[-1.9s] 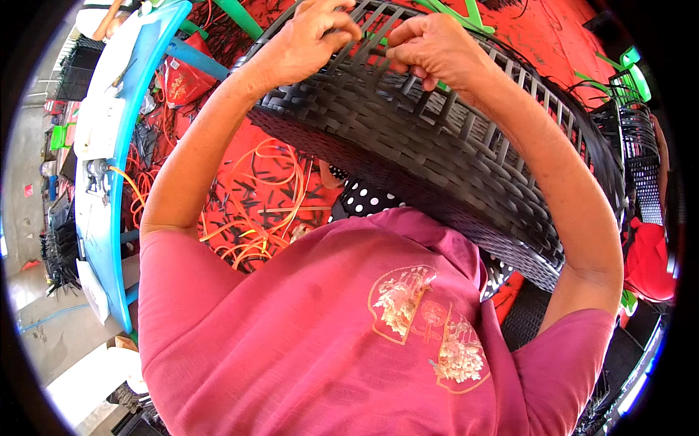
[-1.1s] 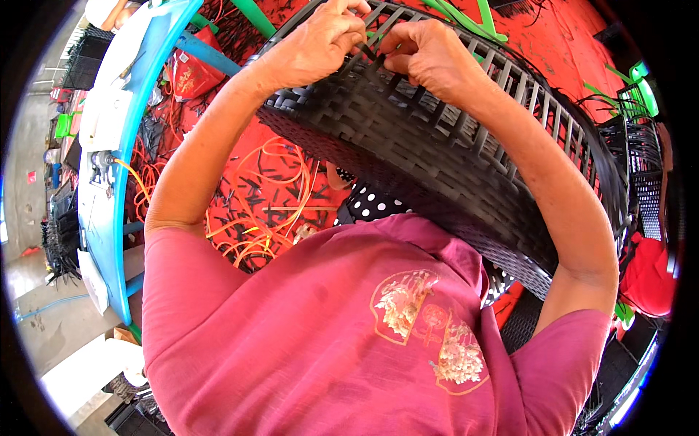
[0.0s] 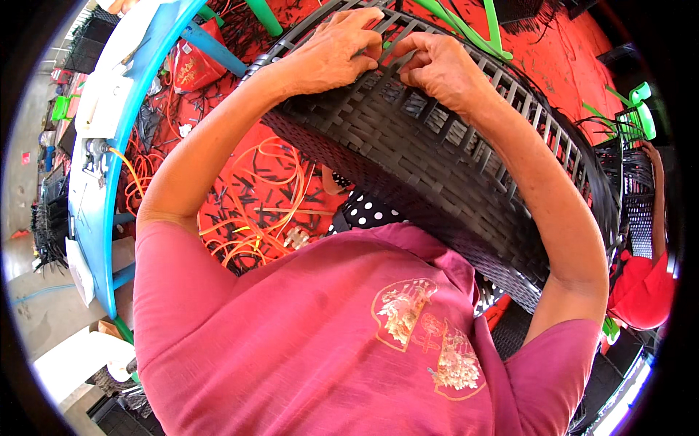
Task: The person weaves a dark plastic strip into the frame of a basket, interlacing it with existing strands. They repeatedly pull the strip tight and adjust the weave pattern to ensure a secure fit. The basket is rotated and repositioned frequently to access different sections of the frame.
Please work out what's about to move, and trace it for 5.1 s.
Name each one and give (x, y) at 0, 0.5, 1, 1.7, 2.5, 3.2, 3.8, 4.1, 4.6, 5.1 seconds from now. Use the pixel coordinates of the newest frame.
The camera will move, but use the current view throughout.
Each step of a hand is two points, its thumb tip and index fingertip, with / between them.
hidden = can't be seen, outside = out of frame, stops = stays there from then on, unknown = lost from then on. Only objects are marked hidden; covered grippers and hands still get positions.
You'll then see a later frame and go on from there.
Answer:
dark woven basket frame: (435, 142) (420, 138) (423, 141) (415, 138) (404, 129) (409, 124) (404, 124) (406, 123) (401, 122) (422, 127)
dark plastic strip: (387, 65) (350, 44) (362, 58) (332, 45) (321, 33) (319, 33) (298, 29) (300, 33) (301, 32) (296, 27)
left hand: (372, 64)/(377, 55) (319, 21)/(327, 20) (333, 50)/(349, 43) (303, 53)/(314, 48) (298, 11)/(299, 13) (299, 36)/(291, 35) (283, 24)/(286, 32) (287, 36)/(285, 41) (291, 34)/(297, 36) (260, 16)/(258, 24)
right hand: (404, 78)/(394, 65) (366, 46)/(366, 52) (374, 61)/(371, 60) (345, 51)/(346, 55) (315, 19)/(315, 19) (333, 34)/(330, 34) (310, 34)/(303, 33) (309, 36)/(306, 31) (310, 37)/(305, 29) (292, 95)/(294, 37)

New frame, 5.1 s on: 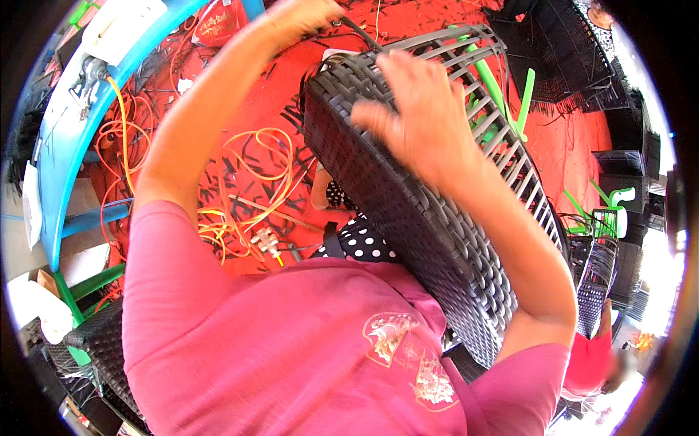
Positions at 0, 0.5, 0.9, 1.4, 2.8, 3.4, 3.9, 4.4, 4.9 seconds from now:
dark woven basket frame: (437, 180) (449, 171) (455, 198) (461, 226) (512, 283) (501, 277) (514, 290) (513, 297) (505, 294)
dark plastic strip: (358, 33) (342, 54) hidden hidden hidden hidden hidden hidden hidden
left hand: (330, 4)/(321, 12) (357, 43)/(355, 48) (352, 37)/(326, 40) (290, 25)/(290, 22) (543, 293)/(539, 290) (524, 290)/(524, 285) (527, 297)/(526, 284) (531, 326)/(536, 321) (530, 320)/(530, 312)
right hand: (358, 118)/(387, 57) (442, 284)/(440, 235) (448, 294)/(475, 240) (454, 281)/(467, 243) (540, 324)/(540, 319) (536, 321)/(535, 317) (555, 324)/(553, 318) (538, 340)/(544, 334) (534, 332)/(535, 327)

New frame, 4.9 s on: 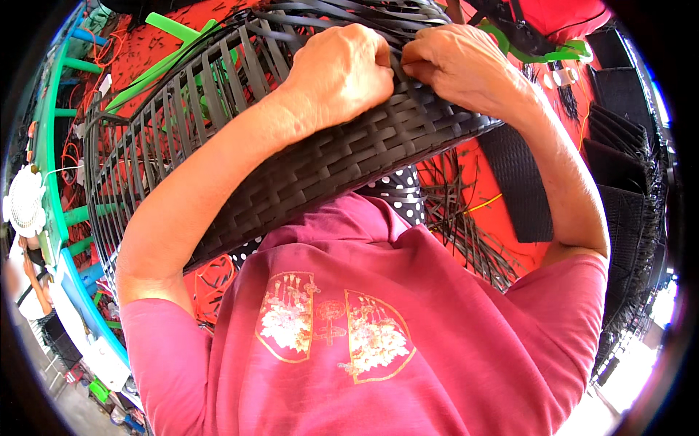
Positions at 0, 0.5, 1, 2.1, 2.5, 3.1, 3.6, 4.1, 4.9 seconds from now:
dark woven basket frame: (300, 131) (296, 132) (298, 129) (261, 143) (256, 125) (284, 124) (244, 139) (179, 207) (283, 141)
left hand: (381, 75)/(370, 70) (377, 69)/(371, 61) (384, 60)/(375, 68) (289, 45)/(292, 43) (304, 192)/(293, 125) (370, 83)/(358, 71) (319, 83)/(322, 67) (96, 285)/(108, 285) (96, 268)/(102, 263)
right hand: (416, 66)/(412, 59) (418, 69)/(415, 61) (424, 64)/(418, 57) (372, 51)/(365, 44) (400, 103)/(394, 73) (466, 53)/(454, 40) (425, 60)/(415, 49) (460, 36)/(457, 24) (488, 68)/(480, 27)

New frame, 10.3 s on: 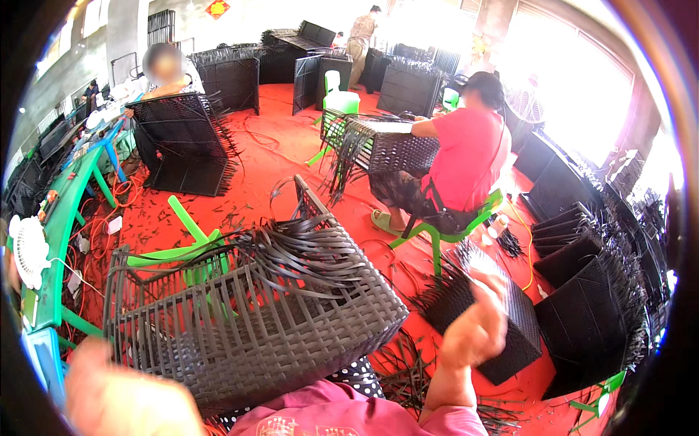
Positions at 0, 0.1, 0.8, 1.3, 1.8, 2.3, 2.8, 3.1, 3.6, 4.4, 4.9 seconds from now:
dark woven basket frame: (251, 322) (251, 322) (269, 315) (256, 315) (245, 319) stops
dark plastic strip: hidden hidden hidden hidden (297, 287) (297, 280) (331, 262) (334, 304) (361, 325) (349, 316) (364, 308)
left hand: outside/(135, 392) (290, 353)/(275, 301) (348, 313)/(346, 305) (318, 302)/(323, 291) (292, 293)/(292, 291) (283, 294)/(279, 295) (275, 280)/(269, 284) (318, 307)/(308, 308) (332, 326)/(321, 323) (333, 324)/(323, 322) (309, 322)/(306, 318)
right hand: (467, 327)/(472, 290) (428, 300)/(431, 286) (382, 307)/(381, 299) (366, 303)/(364, 293) (304, 297)/(300, 290) (307, 296)/(316, 284) (391, 261)/(387, 250) (357, 353)/(346, 324) (367, 330)/(370, 317) (374, 317)/(367, 295) (421, 303)/(413, 298)

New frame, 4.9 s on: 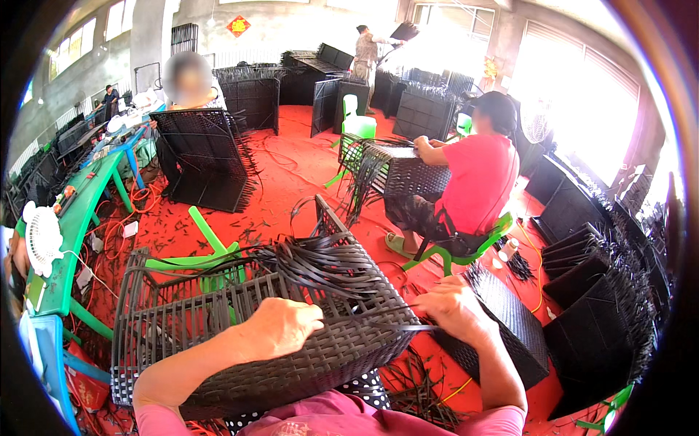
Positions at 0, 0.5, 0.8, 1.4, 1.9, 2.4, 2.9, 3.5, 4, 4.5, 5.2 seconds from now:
dark woven basket frame: (253, 325) (253, 325) (253, 325) (253, 325) (253, 325) (285, 319) (275, 324) (258, 319) (259, 319) stops
dark plastic strip: (371, 316) (364, 337) (373, 321) (352, 348) (373, 366) (341, 326) (345, 326) (341, 335) (352, 313) (417, 264) (304, 283)
left hand: (318, 329)/(315, 325) (354, 345)/(346, 340) (331, 333)/(327, 330) (358, 383)/(351, 379) (362, 356)/(358, 351) (325, 307)/(330, 302) (324, 322)/(324, 314) (326, 323)/(335, 316) (330, 315)/(324, 313) (308, 285)/(305, 286) (280, 276)/(277, 278)
right hand: (425, 311)/(418, 307) (378, 348)/(375, 336) (411, 326)/(411, 311) (381, 382)/(375, 364) (396, 375)/(388, 357) (401, 309)/(396, 295) (359, 310)/(354, 307) (347, 309)/(341, 308) (381, 305)/(371, 293) (513, 177)/(521, 176) (310, 282)/(300, 262)

